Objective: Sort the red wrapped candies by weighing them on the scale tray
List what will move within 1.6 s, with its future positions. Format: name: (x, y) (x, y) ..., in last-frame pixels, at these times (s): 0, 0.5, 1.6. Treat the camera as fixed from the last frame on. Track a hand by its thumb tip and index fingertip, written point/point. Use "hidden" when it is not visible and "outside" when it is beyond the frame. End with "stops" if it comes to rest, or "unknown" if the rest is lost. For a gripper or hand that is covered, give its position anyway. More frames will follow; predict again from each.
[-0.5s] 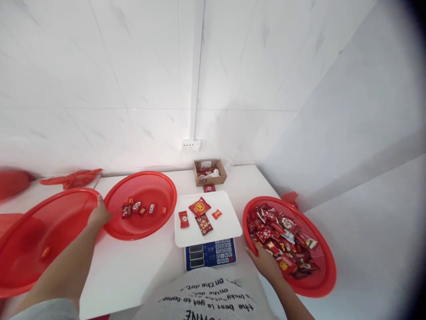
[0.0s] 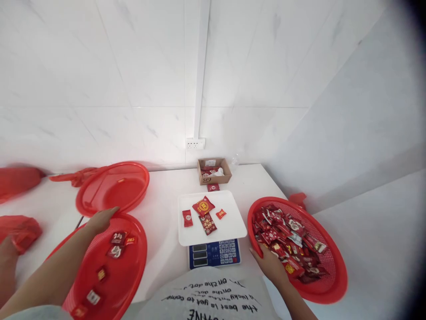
red plastic basket: (113, 188) (142, 189) (155, 186)
small red candy with white circle: (187, 218) (187, 218) (178, 199)
left hand: (106, 221)/(119, 208) (132, 218)/(140, 211) (179, 200)/(180, 198)

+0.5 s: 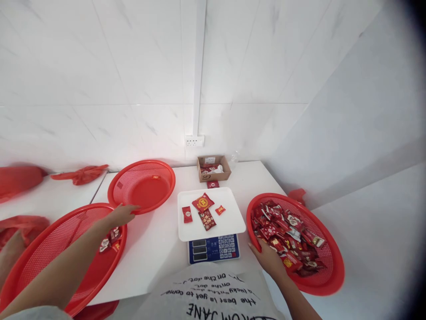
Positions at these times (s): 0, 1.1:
red plastic basket: (142, 187) (154, 183)
small red candy with white circle: (187, 214) (178, 196)
left hand: (132, 215)/(141, 208) (179, 197)/(179, 195)

